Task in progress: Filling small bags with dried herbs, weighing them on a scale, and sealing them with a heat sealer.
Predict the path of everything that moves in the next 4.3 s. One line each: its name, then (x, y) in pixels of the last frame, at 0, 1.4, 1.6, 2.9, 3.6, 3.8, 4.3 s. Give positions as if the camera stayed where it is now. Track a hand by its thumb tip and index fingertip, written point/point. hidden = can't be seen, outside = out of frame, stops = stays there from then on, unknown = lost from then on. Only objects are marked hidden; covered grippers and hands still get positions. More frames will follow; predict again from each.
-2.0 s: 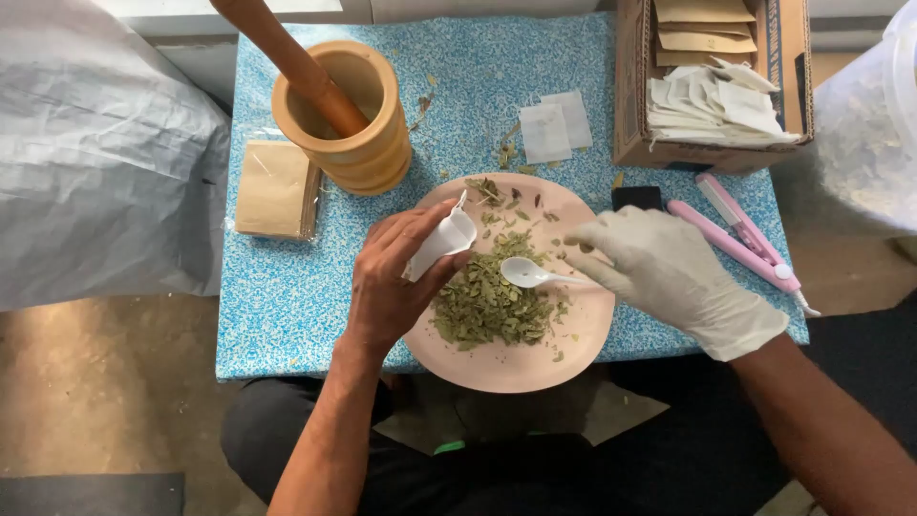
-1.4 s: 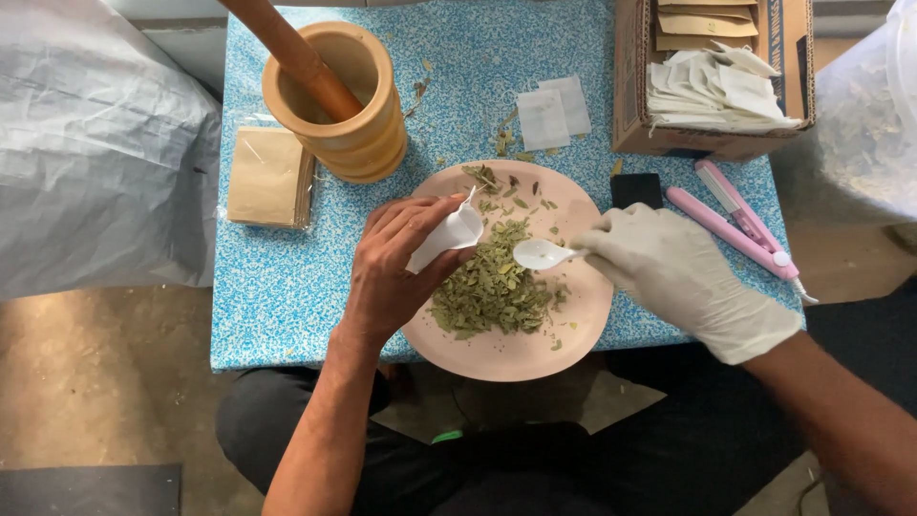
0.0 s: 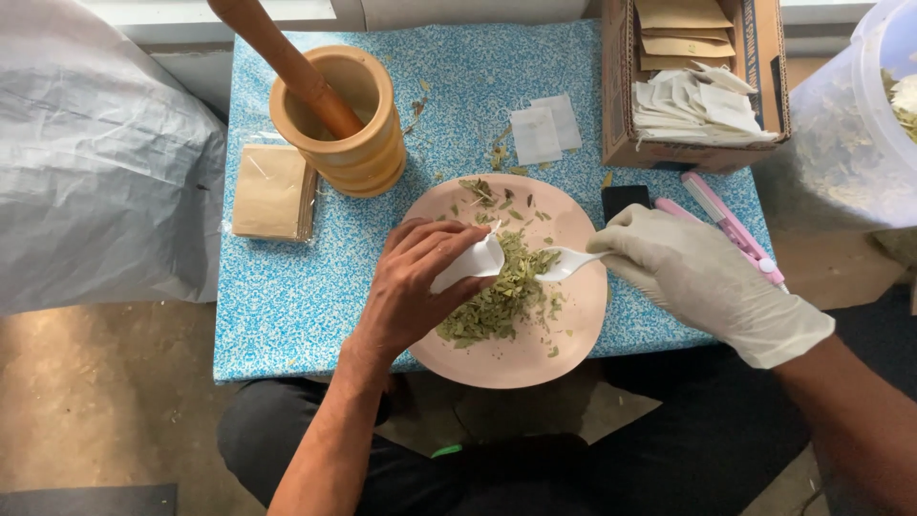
white plastic spoon: (569, 261) (484, 251) (503, 229) (530, 248) (515, 244) (512, 246) (484, 255)
white drawstring tea bag: (470, 264) (466, 272) (458, 260) (449, 260) (465, 274) stops
left hand: (491, 279)/(485, 231) (472, 284)/(483, 221) (483, 265)/(472, 226) (478, 267)/(465, 233) (493, 282)/(475, 243) stops
right hand: (603, 266)/(589, 250) (562, 210)/(557, 257) (580, 192)/(572, 225) (557, 238)/(556, 242) (537, 231)/(525, 227) (525, 230)/(522, 231) (545, 195)/(547, 238)

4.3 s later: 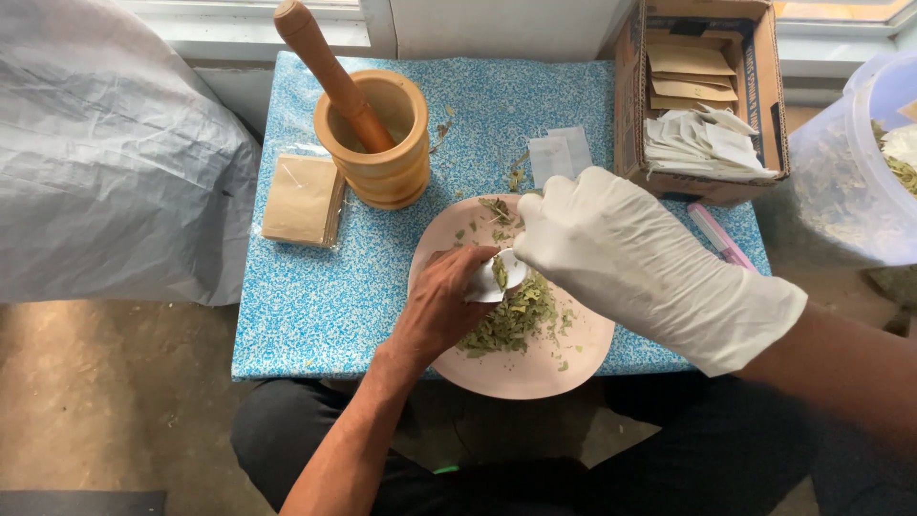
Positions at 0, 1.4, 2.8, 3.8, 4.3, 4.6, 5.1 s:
white plastic spoon: (513, 262) (563, 293) (555, 242) (545, 284) (531, 315) stops
white drawstring tea bag: (487, 282) (466, 267) (486, 279) (467, 266) (475, 270) (477, 272) (500, 236)
left hand: (511, 292)/(499, 259) (499, 273)/(477, 249) (516, 292)/(492, 256) (500, 275)/(473, 247) (507, 273)/(481, 250) (491, 275)/(481, 247) (490, 257)/(486, 216)
right hand: (571, 210)/(571, 250) (571, 299)/(564, 294) (574, 249)/(561, 234) (588, 276)/(579, 266) (542, 312)/(544, 284) (477, 302)/(495, 282) (543, 237)/(541, 230)

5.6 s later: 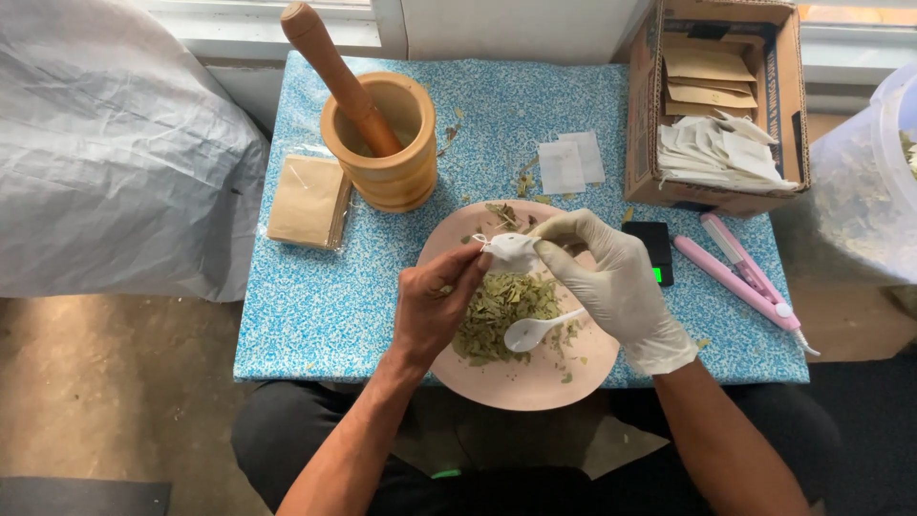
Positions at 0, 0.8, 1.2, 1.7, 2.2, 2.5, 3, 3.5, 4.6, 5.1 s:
white plastic spoon: (543, 327) (543, 325) (584, 248) (546, 280) (571, 246) (558, 245) (545, 250) (530, 249) (548, 309) (545, 319)
white drawstring tea bag: (512, 251) (448, 242) (454, 254) (462, 263) (484, 277) (492, 281) (499, 283) (512, 286) (492, 251) (509, 261)
left hand: (488, 261)/(490, 247) (424, 230)/(429, 214) (429, 236)/(439, 221) (436, 242)/(452, 227) (463, 259)/(479, 244) (470, 262)/(488, 245) (477, 266)/(494, 247) (492, 277)/(500, 255) (459, 251)/(466, 239) (489, 269)/(490, 255)
right hand: (534, 247)/(535, 231) (565, 313)/(564, 307) (618, 233)/(622, 243) (574, 263)/(579, 275) (607, 240)/(591, 225) (593, 241)/(577, 224) (571, 241)/(562, 226) (586, 218)/(582, 240) (576, 313)/(571, 302) (525, 267)/(522, 255)

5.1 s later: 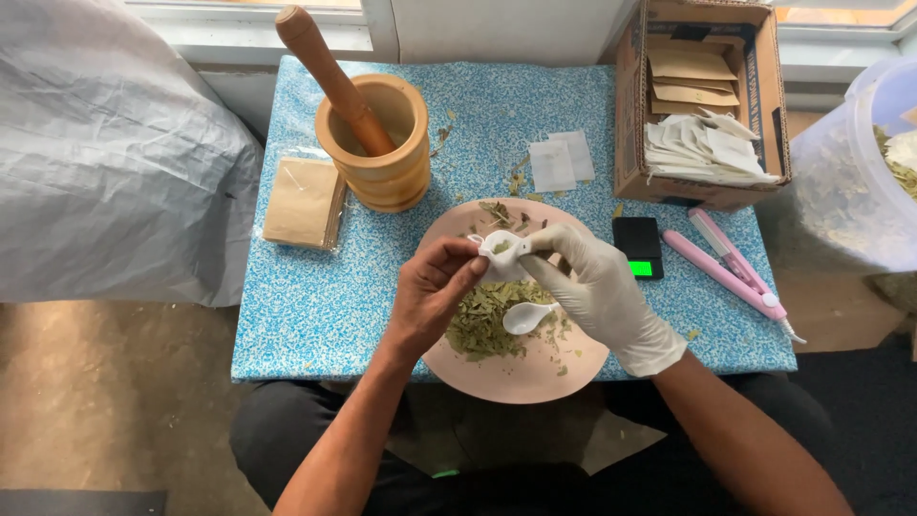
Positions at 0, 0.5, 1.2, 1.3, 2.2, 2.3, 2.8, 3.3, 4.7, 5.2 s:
white drawstring tea bag: (503, 255) (500, 251) (501, 248) (505, 256) (497, 237) (497, 238) (541, 228) (627, 222) (637, 227) (637, 227)
left hand: (483, 263)/(484, 250) (487, 255)/(481, 245) (490, 265)/(477, 255) (495, 266)/(480, 260) (482, 255)/(473, 250) (485, 257)/(475, 254) (502, 273)/(485, 227) (456, 239)/(446, 204) (457, 237)/(461, 230) (453, 231)/(468, 227)
right hand: (518, 261)/(515, 249) (517, 250)/(512, 244) (533, 239)/(516, 231) (516, 248)/(502, 234) (509, 269)/(533, 219) (503, 273)/(520, 225) (551, 253)/(555, 233) (643, 243)/(647, 225) (700, 265)/(733, 212) (708, 265)/(735, 224)

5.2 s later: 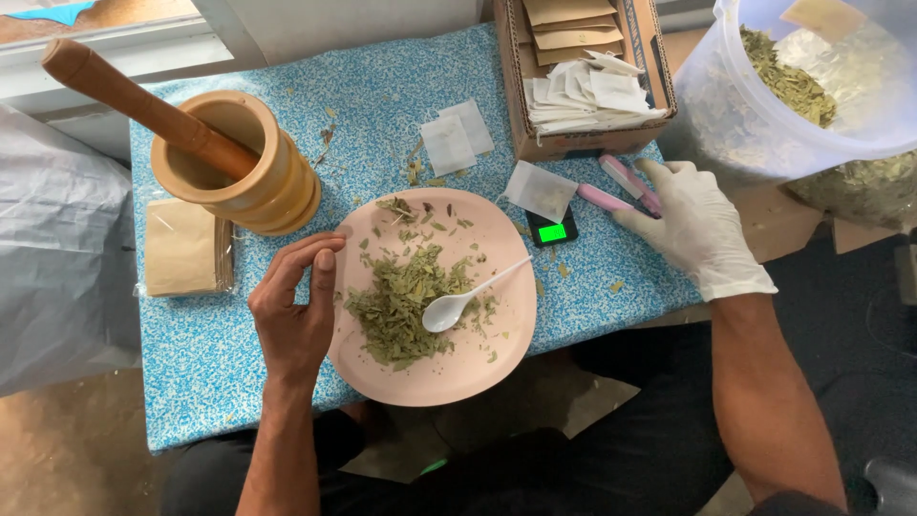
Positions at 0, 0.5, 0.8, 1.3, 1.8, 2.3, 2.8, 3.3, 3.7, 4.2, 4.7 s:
white drawstring tea bag: (540, 191) (540, 191) (535, 191) (528, 190) (530, 192) (481, 238) (439, 273) (450, 276) (442, 270) (440, 283) (455, 273)
left hand: (323, 248)/(342, 238) (319, 251)/(337, 240) (314, 251)/(332, 241) (314, 252)/(333, 241) (319, 254)/(336, 242) (424, 294)/(420, 250) (416, 286)/(421, 279) (433, 293)/(428, 278) (437, 296)/(435, 284) (443, 304)/(421, 303) (432, 304)/(403, 237)
right hand: (616, 213)/(637, 165) (602, 175)/(601, 164) (556, 194)/(562, 178) (546, 202)/(549, 187) (550, 198)/(551, 188) (491, 238)/(483, 233) (463, 254)/(447, 265) (461, 266)/(466, 258) (461, 264)/(456, 244) (448, 308)/(432, 245) (483, 265)/(452, 218)

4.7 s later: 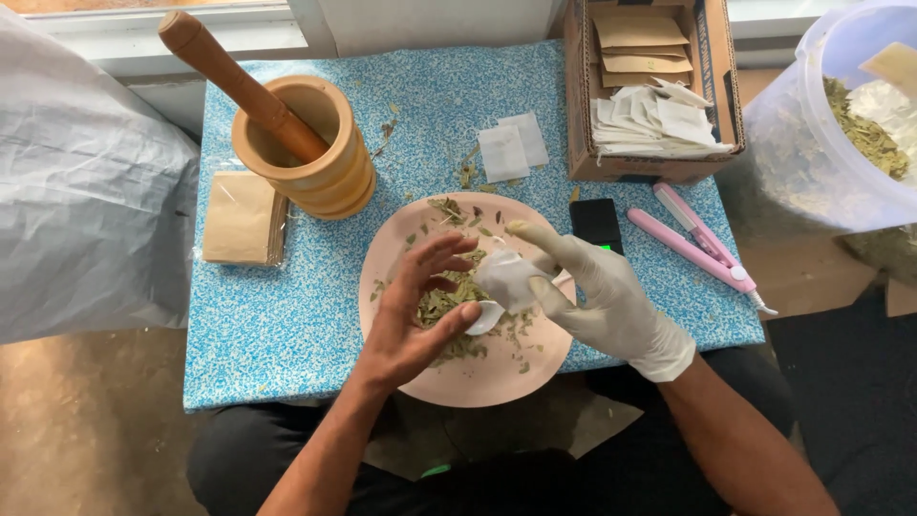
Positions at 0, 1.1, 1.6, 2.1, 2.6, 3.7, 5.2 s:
white drawstring tea bag: (509, 280) (454, 265) (451, 264) (451, 263) (450, 268) (451, 260) (436, 270)
pink heat sealer: (692, 241) (692, 241) (681, 238) (696, 252) (524, 277) (470, 259) (495, 283)
left hand: (484, 306)/(460, 237) (450, 291)/(457, 261) (449, 295)/(443, 238) (451, 294)/(443, 233) (446, 293)/(438, 230) (445, 289)/(448, 243) (422, 265)/(439, 255)
right hand: (536, 275)/(517, 225) (685, 258)/(727, 216) (668, 256)/(705, 212) (695, 269)/(701, 228) (539, 298)/(517, 225) (481, 285)/(456, 242) (500, 286)/(483, 245)

